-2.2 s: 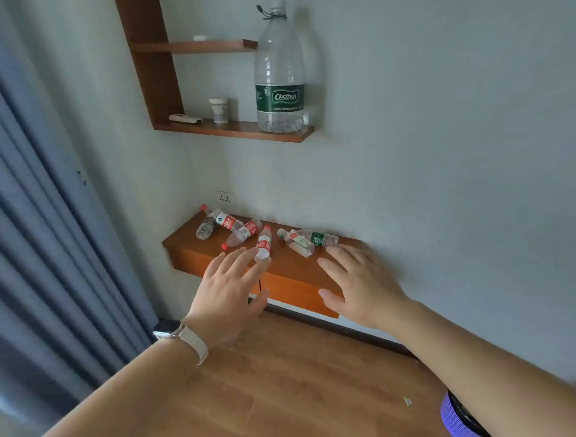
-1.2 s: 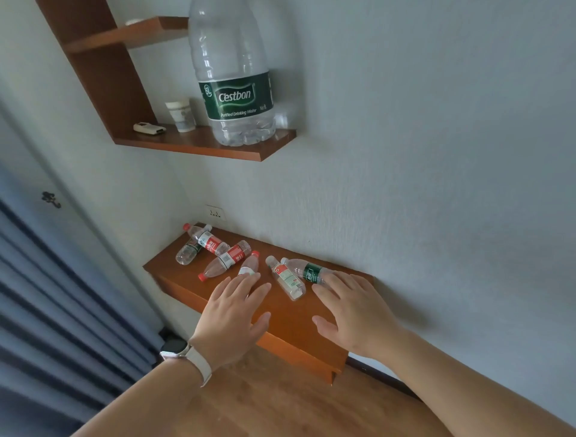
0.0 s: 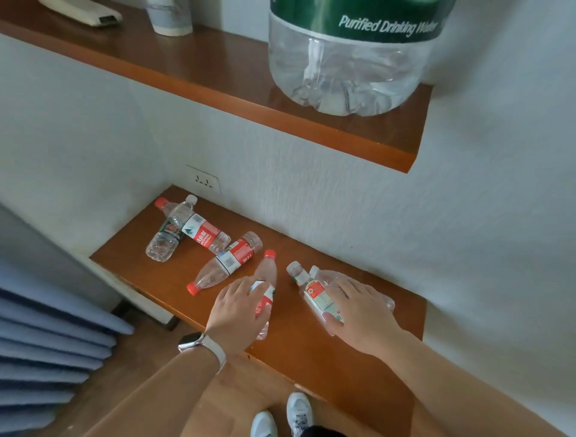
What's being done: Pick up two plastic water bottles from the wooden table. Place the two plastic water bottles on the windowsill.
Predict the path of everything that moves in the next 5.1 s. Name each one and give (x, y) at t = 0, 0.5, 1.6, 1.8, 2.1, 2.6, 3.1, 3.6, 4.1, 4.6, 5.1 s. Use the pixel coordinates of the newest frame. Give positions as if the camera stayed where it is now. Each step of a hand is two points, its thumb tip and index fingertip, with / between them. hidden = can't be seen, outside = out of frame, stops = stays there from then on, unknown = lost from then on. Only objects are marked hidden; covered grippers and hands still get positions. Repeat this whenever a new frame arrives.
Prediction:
red-label water bottle with red cap: (263, 292) (263, 292) (253, 297) (240, 308) (216, 318) (73, 392) outside outside outside hidden hidden
square clear bottle with white cap: (315, 296) (315, 296) (310, 296) (307, 297) (280, 302) (152, 353) outside outside outside outside hidden
left hand: (270, 304)/(266, 283) (269, 297)/(254, 281) (266, 303)/(242, 289) (254, 312)/(228, 300) (229, 328)/(202, 316) (80, 411)/(48, 397) outside outside outside unknown
right hand: (324, 314)/(326, 288) (316, 304)/(325, 281) (304, 303)/(314, 286) (302, 305)/(312, 289) (274, 313)/(283, 291) (134, 376)/(145, 350) outside outside outside outside unknown

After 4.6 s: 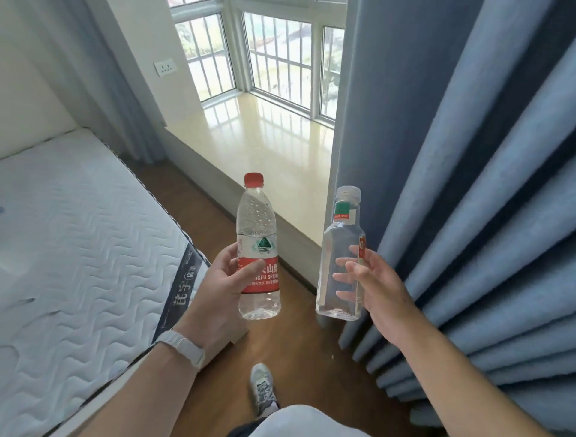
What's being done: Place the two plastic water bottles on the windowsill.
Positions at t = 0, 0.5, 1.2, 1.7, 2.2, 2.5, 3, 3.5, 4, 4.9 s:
red-label water bottle with red cap: (257, 248) (188, 193) (163, 157) (197, 107) (201, 96) (185, 89) (128, 69) (123, 72) (134, 52) (156, 59)
square clear bottle with white cap: (342, 257) (253, 192) (225, 153) (242, 108) (241, 94) (224, 85) (170, 67) (165, 67) (170, 55) (179, 61)
left hand: (263, 263)/(253, 244) (187, 200)/(192, 193) (162, 161)/(166, 161) (197, 108)/(195, 114) (203, 97)/(201, 102) (187, 89)/(186, 94) (127, 69)/(129, 74) (125, 73)/(126, 76) (135, 51)/(135, 58) (155, 60)/(157, 62)
right hand: (345, 265)/(343, 250) (246, 195)/(265, 193) (224, 156)/(231, 153) (244, 109)/(246, 112) (242, 95)/(244, 99) (224, 83)/(229, 91) (168, 64)/(176, 72) (164, 66)/(170, 71) (170, 55)/(174, 60) (178, 63)/(184, 66)

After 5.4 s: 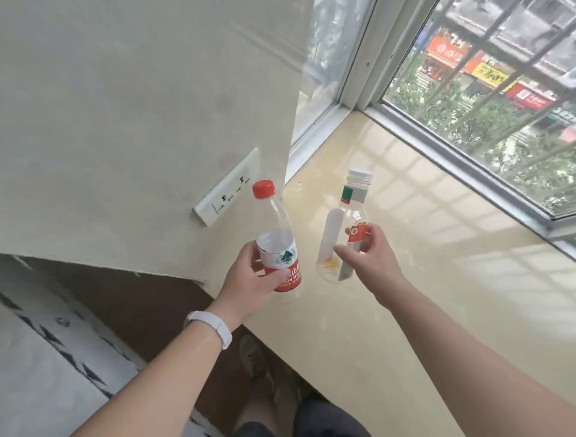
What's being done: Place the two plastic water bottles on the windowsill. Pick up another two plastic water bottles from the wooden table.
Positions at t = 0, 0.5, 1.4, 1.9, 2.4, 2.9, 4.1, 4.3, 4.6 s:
red-label water bottle with red cap: (278, 248) (306, 236) (315, 246) (325, 246) (325, 246) (325, 246) hidden hidden hidden
square clear bottle with white cap: (344, 232) (360, 223) (365, 236) (364, 236) (364, 236) (364, 236) hidden hidden hidden
left hand: (287, 273)/(274, 246) (320, 255)/(304, 233) (326, 258)/(311, 236) (311, 277)/(296, 247) (364, 329)/(348, 285) (327, 366)/(343, 325) outside outside unknown
right hand: (339, 248)/(350, 231) (347, 242)/(366, 220) (352, 257)/(370, 237) (387, 274)/(392, 251) (429, 324)/(432, 285) (418, 399)/(433, 337) outside unknown

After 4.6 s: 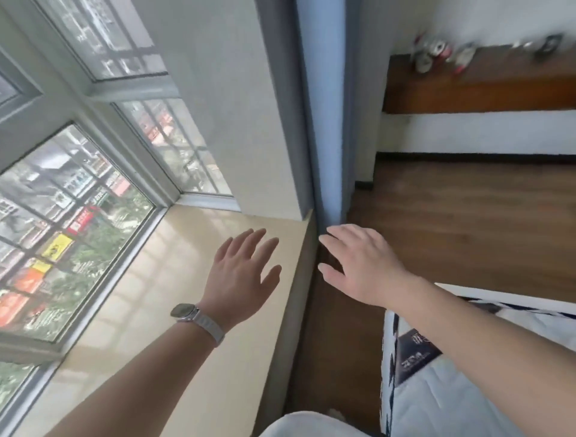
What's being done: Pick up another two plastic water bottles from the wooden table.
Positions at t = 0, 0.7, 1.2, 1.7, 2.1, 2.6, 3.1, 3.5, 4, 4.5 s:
left hand: (276, 267)/(272, 243) (347, 166)/(351, 152) (361, 130)/(365, 119) (415, 99)/(420, 88) (448, 74)/(452, 63) (449, 53)/(450, 52) (428, 43)/(430, 37) (442, 36)/(444, 31) (505, 15)/(505, 9) (523, 12)/(522, 5)
right hand: (326, 268)/(332, 247) (383, 173)/(395, 163) (390, 134)/(403, 127) (445, 96)/(455, 93) (482, 72)/(491, 72) (478, 56)/(490, 51) (464, 42)/(475, 37) (479, 36)/(490, 29) (537, 12)/(547, 8) (558, 10)/(565, 6)

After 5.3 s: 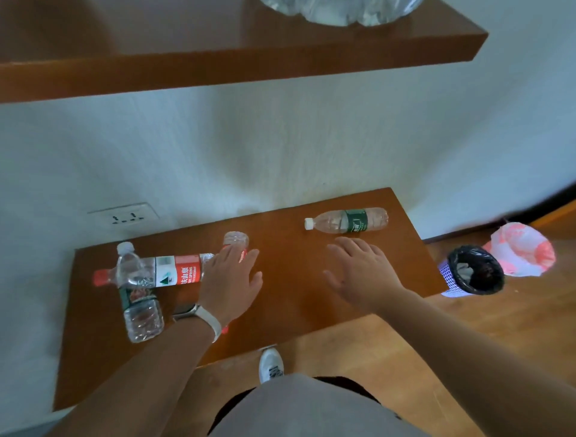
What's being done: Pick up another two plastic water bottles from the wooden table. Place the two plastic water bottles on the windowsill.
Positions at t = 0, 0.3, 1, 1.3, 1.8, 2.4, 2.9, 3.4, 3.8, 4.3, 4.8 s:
red-label water bottle with red cap: (234, 250) (234, 250) (233, 279) (238, 286) (244, 291) (223, 329) outside outside outside hidden hidden
green-label water bottle with white cap: (350, 221) (350, 221) (344, 222) (341, 223) (323, 222) (283, 245) (194, 369) outside outside hidden hidden
left hand: (262, 271)/(255, 252) (257, 270)/(241, 247) (255, 271)/(231, 258) (266, 278)/(234, 266) (270, 269)/(235, 265) (250, 305)/(203, 310) outside outside unknown
right hand: (323, 270)/(328, 247) (333, 250)/(336, 231) (354, 234)/(348, 216) (352, 233)/(345, 213) (333, 232)/(328, 209) (294, 261)/(283, 237) (204, 404)/(184, 365) outside outside unknown

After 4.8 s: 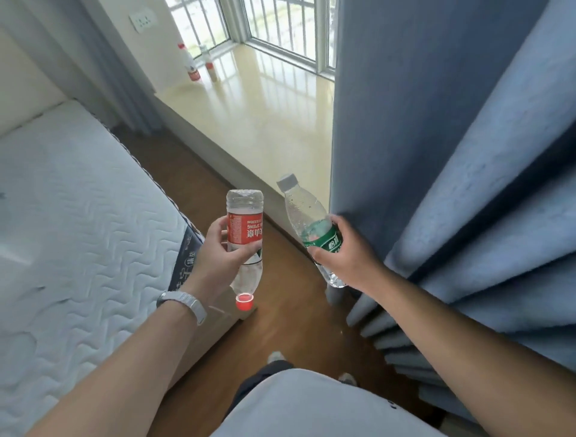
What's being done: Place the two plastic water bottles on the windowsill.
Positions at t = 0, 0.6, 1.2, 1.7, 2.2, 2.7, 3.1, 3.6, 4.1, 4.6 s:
red-label water bottle with red cap: (245, 246) (189, 172) (138, 150) (137, 117) (141, 84) (134, 74) (113, 59) (113, 58) (136, 44) (158, 45)
green-label water bottle with white cap: (315, 232) (245, 155) (179, 118) (171, 79) (174, 54) (165, 48) (140, 37) (144, 35) (167, 29) (187, 35)
left hand: (261, 244)/(239, 216) (198, 166)/(184, 152) (146, 144)/(131, 133) (142, 110)/(129, 105) (146, 78)/(131, 72) (139, 68)/(127, 64) (116, 52)/(108, 50) (116, 51)/(109, 50) (140, 39)/(135, 38) (160, 37)/(159, 42)
right hand: (308, 248)/(316, 223) (240, 167)/(250, 146) (179, 129)/(183, 109) (172, 88)/(173, 73) (175, 62)/(175, 49) (163, 53)/(169, 46) (139, 43)/(143, 33) (139, 38)/(149, 34) (162, 31)/(172, 30) (182, 38)/(189, 35)

